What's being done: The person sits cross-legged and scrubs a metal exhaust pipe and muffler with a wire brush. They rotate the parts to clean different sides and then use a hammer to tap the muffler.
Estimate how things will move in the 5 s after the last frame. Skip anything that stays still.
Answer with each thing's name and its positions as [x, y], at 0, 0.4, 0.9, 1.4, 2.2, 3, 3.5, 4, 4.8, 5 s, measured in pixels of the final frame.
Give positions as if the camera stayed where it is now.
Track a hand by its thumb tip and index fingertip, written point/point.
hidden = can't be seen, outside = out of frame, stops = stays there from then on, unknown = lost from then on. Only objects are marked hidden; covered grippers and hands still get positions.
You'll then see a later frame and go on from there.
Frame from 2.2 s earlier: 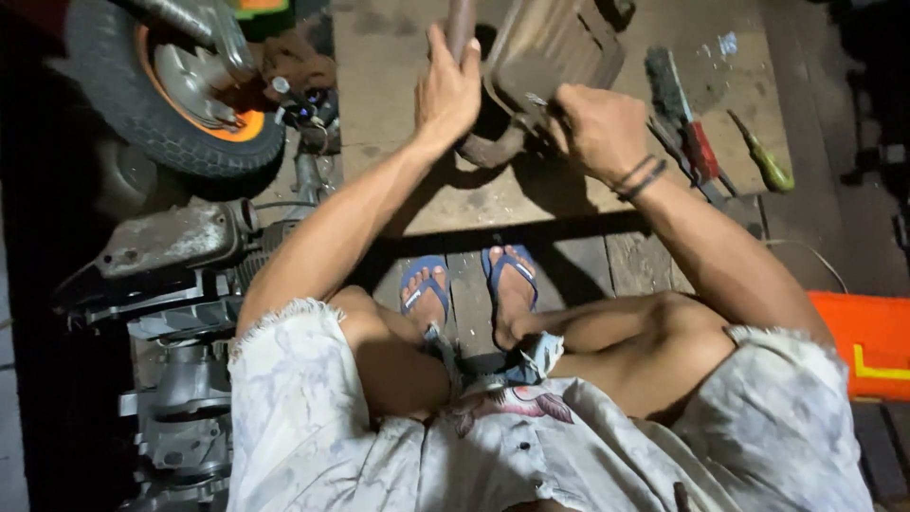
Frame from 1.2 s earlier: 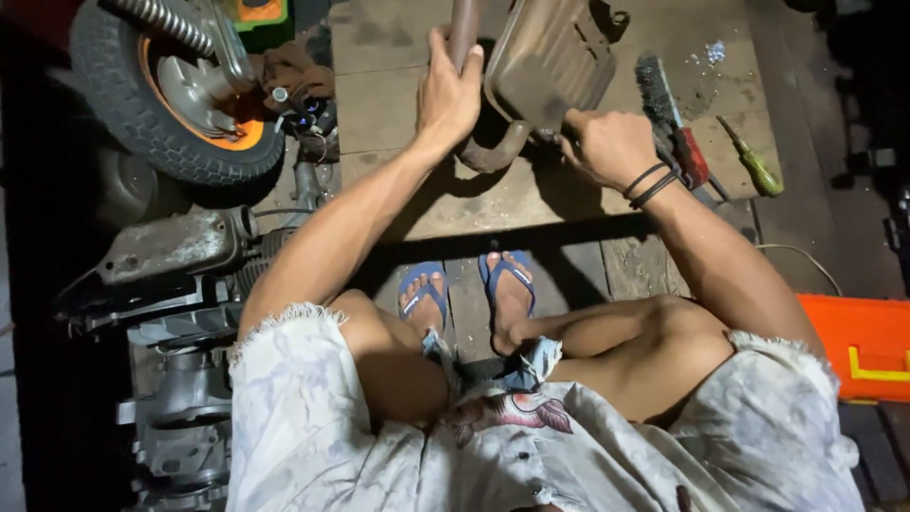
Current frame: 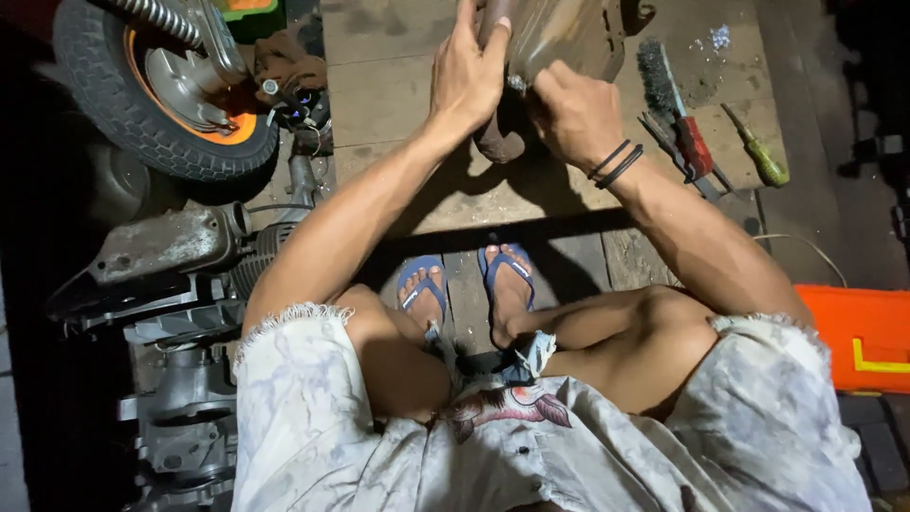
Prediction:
small metal wire brush: [522, 87] [524, 87] [522, 91] [521, 94] hidden hidden [534, 119] stops
left hand: [499, 28]/outside [495, 27]/outside [478, 30]/[466, 6] [480, 32]/outside [483, 34]/outside [484, 37]/outside [480, 33]/outside [477, 33]/outside [477, 35]/[468, 11] [480, 33]/[462, 5]
right hand: [532, 93]/[545, 91] [545, 88]/[548, 93] [542, 104]/[556, 100] [549, 103]/[543, 87] [554, 113]/[553, 109] [550, 103]/[549, 98] [543, 124]/[553, 123] [532, 134]/[534, 128] [546, 117]/[566, 116] [542, 126]/[547, 125]

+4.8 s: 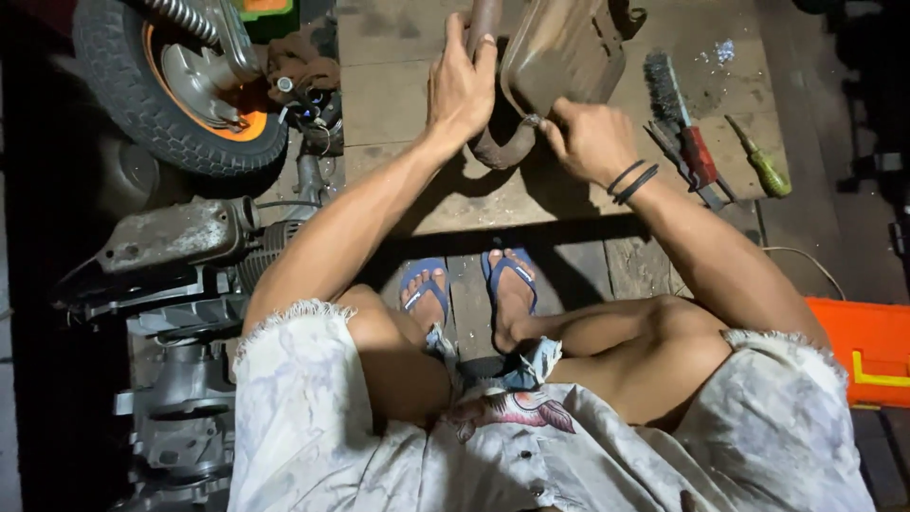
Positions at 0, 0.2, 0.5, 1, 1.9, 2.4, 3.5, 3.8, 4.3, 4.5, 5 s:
small metal wire brush: [539, 122] [537, 129] [540, 133] [529, 126] [523, 125] [548, 94] [535, 119] [521, 141] [545, 128] [545, 128] [518, 144]
left hand: [484, 42]/[475, 18] [486, 39]/[469, 11] [482, 39]/[471, 18] [480, 37]/[468, 4] [482, 41]/[461, 14] [483, 41]/outside [489, 44]/[456, 2] [484, 45]/[457, 16] [478, 57]/[456, 37] [475, 54]/[455, 37] [482, 49]/[458, 23]
right hand: [549, 123]/[570, 123] [545, 132]/[551, 131] [549, 138]/[557, 135] [538, 132]/[548, 131] [531, 136]/[547, 129] [557, 92]/[582, 107] [543, 122]/[562, 125] [528, 150]/[533, 153] [549, 137]/[557, 138] [547, 136]/[555, 138] [532, 149]/[539, 140]

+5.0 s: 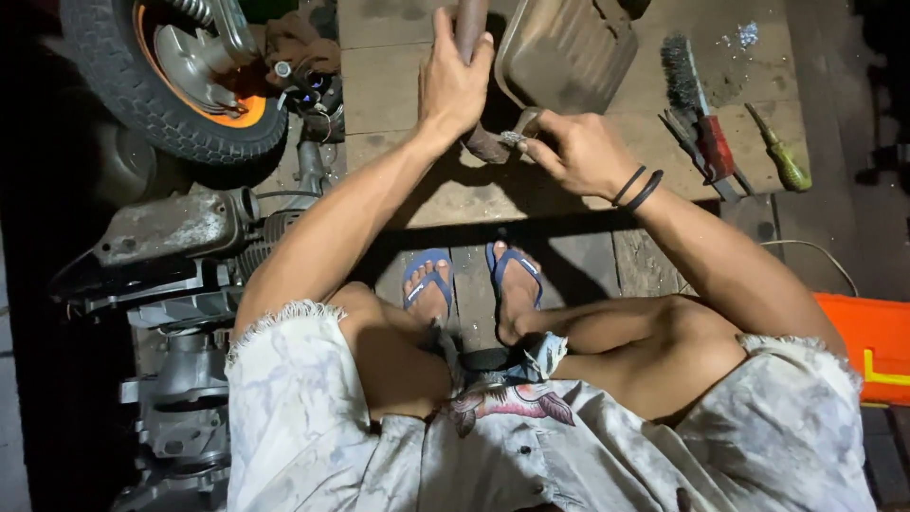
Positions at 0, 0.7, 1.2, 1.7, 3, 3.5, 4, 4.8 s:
rusty muffler with curved exhaust pipe: [552, 54] [551, 57] [534, 64] [531, 65] [523, 64] [552, 59] [562, 53] [565, 58]
small metal wire brush: [519, 139] [545, 122] [558, 120] [573, 108] [589, 111] [641, 53] [606, 55] [595, 54]
left hand: [483, 42]/[459, 15] [479, 44]/[454, 13] [447, 70]/[419, 48] [440, 88]/[419, 84] [432, 87]/[408, 62] [513, 28]/outside [526, 18]/[502, 9] [531, 30]/[505, 18]
right hand: [533, 145]/[540, 136] [553, 128]/[566, 115] [563, 126]/[575, 103] [583, 115]/[592, 104] [596, 117]/[602, 105] [653, 60]/[662, 55] [617, 60]/[628, 47] [671, 26]/[668, 4]

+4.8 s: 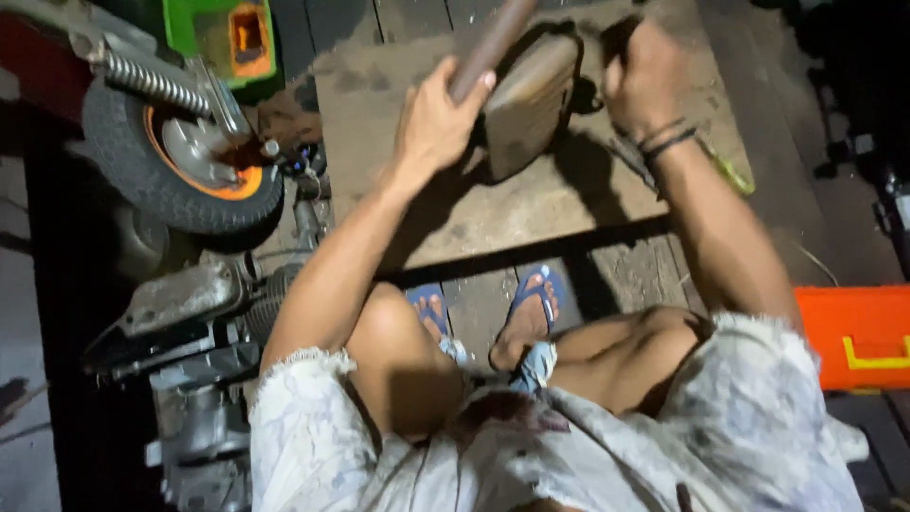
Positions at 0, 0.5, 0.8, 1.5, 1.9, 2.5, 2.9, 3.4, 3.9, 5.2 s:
small metal wire brush: [553, 91] [546, 91] [552, 98] [580, 77] [596, 64] [588, 75] [603, 54] [559, 92] [550, 104] [543, 113]
left hand: [487, 79]/[464, 69] [483, 81]/[466, 77] [481, 83]/[468, 79] [478, 75]/[461, 80] [475, 79]/[461, 81] [475, 82]/[459, 76] [477, 81]/[462, 82] [481, 80]/[444, 61] [479, 77]/[463, 77] [472, 76]/[457, 85]
right hand: [620, 58]/[614, 40] [560, 93]/[560, 78] [558, 102]/[565, 93] [550, 92]/[558, 84] [603, 74]/[614, 70] [597, 81]/[607, 83] [608, 61]/[616, 57] [566, 94]/[575, 92] [562, 110]/[568, 107] [553, 120]/[562, 108]

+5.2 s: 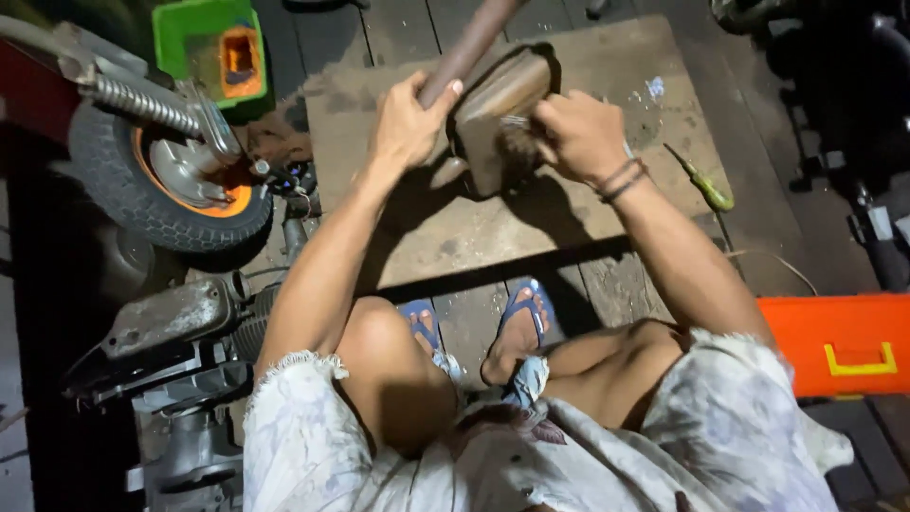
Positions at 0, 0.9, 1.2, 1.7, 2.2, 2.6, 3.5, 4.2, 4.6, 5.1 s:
rusty muffler with curved exhaust pipe: [499, 118] [497, 120] [500, 120] [499, 119] [496, 122] [492, 119] [480, 121] stops
small metal wire brush: [525, 122] [598, 75] [611, 82] [545, 97] [568, 87] [538, 91] [547, 84] [561, 68] [551, 73] [553, 67]
left hand: [455, 88]/[441, 96] [446, 91]/[436, 91] [448, 88]/[435, 95] [449, 89]/[438, 94] [441, 94]/[431, 95] [439, 90]/[426, 96] [417, 90]/[409, 96] [425, 95]/[416, 102] stops
right hand: [535, 129]/[543, 118] [606, 83]/[617, 76] [613, 81]/[629, 77] [560, 101]/[566, 89] [581, 90]/[587, 82] [548, 93]/[562, 93] [552, 85]/[566, 77] [570, 72]/[578, 55] [565, 75]/[559, 59] [571, 56]/[566, 54]

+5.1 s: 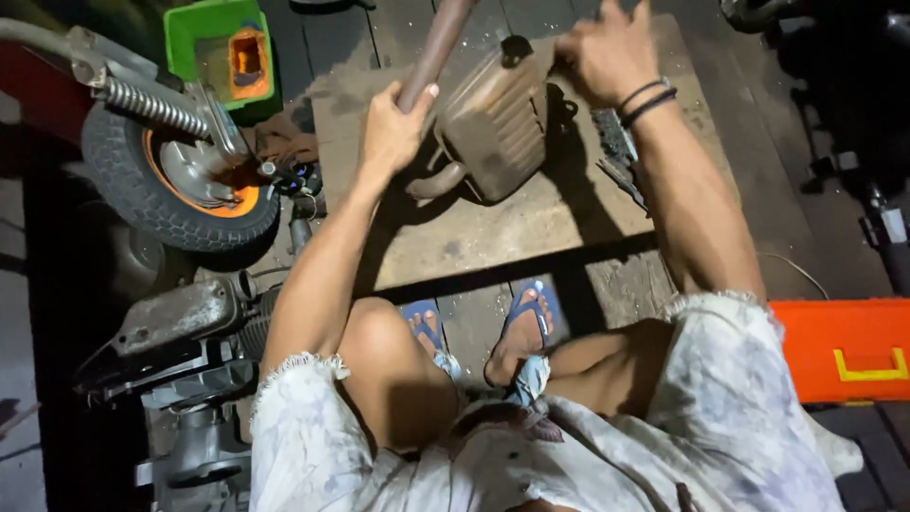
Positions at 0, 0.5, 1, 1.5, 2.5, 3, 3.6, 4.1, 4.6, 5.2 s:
rusty muffler with curved exhaust pipe: [488, 121] [501, 120] [505, 111] [477, 99] [429, 99] [428, 98] [424, 98] stops
small metal wire brush: [556, 63] [672, 97] [686, 157] [690, 162] [697, 172] [697, 172] [697, 172] hidden hidden hidden
red-handled wire brush: [623, 149] [623, 149] [623, 149] [651, 124] [736, 143] [722, 152] stops
flat metal scraper: hidden hidden [655, 165] [655, 165] [655, 165] [655, 165] [655, 165] [652, 154] [657, 128] [676, 151]
left hand: [430, 93]/[419, 96] [443, 103]/[425, 94] [449, 104]/[439, 80] [411, 106]/[396, 88] [376, 97]/[361, 67] [372, 98]/[354, 70] [365, 97]/[349, 84] stops
right hand: [574, 51]/[570, 49] [673, 103]/[683, 101] [693, 167]/[701, 163] [655, 151]/[674, 144] [746, 167]/[756, 160] [742, 164]/[747, 165] [743, 151]/[765, 148] [668, 164]/[683, 166] [668, 151]/[682, 141] [677, 174]/[695, 162]

